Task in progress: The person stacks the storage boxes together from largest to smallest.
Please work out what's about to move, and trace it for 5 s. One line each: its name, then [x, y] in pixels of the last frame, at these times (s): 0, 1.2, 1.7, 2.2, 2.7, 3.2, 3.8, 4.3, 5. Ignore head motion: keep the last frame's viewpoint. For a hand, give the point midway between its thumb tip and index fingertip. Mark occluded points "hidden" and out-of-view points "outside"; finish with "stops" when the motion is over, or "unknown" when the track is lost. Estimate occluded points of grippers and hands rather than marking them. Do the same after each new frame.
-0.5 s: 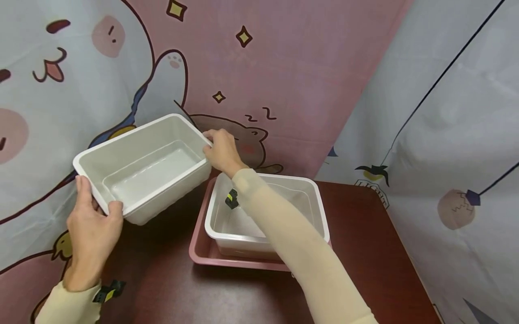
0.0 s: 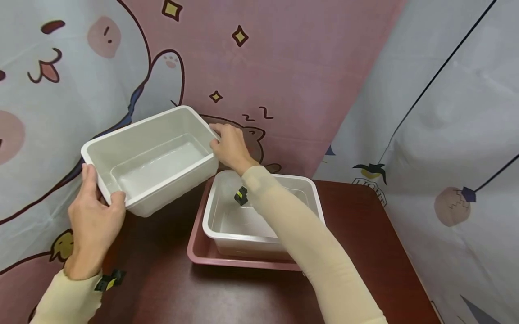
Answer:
small white plastic storage box: [152, 159] [193, 150] [211, 150] [229, 153] [245, 160] [256, 169] [264, 179] [266, 186] [268, 194]
left hand: [106, 175] [146, 155] [163, 152] [180, 153] [196, 156] [206, 161] [216, 169] [218, 176] [223, 186]
right hand: [218, 131] [259, 129] [275, 133] [292, 140] [310, 149] [321, 161] [328, 173] [330, 182] [330, 194]

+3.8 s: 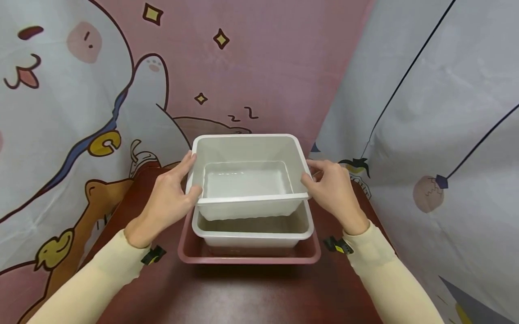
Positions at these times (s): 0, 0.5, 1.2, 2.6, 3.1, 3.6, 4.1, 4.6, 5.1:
small white plastic storage box: [250, 176] [252, 182] [254, 191] [253, 199] stops
left hand: [202, 168] [205, 175] [210, 185] [212, 194] [212, 197] [211, 198] stops
right hand: [311, 167] [313, 176] [313, 188] [306, 201] stops

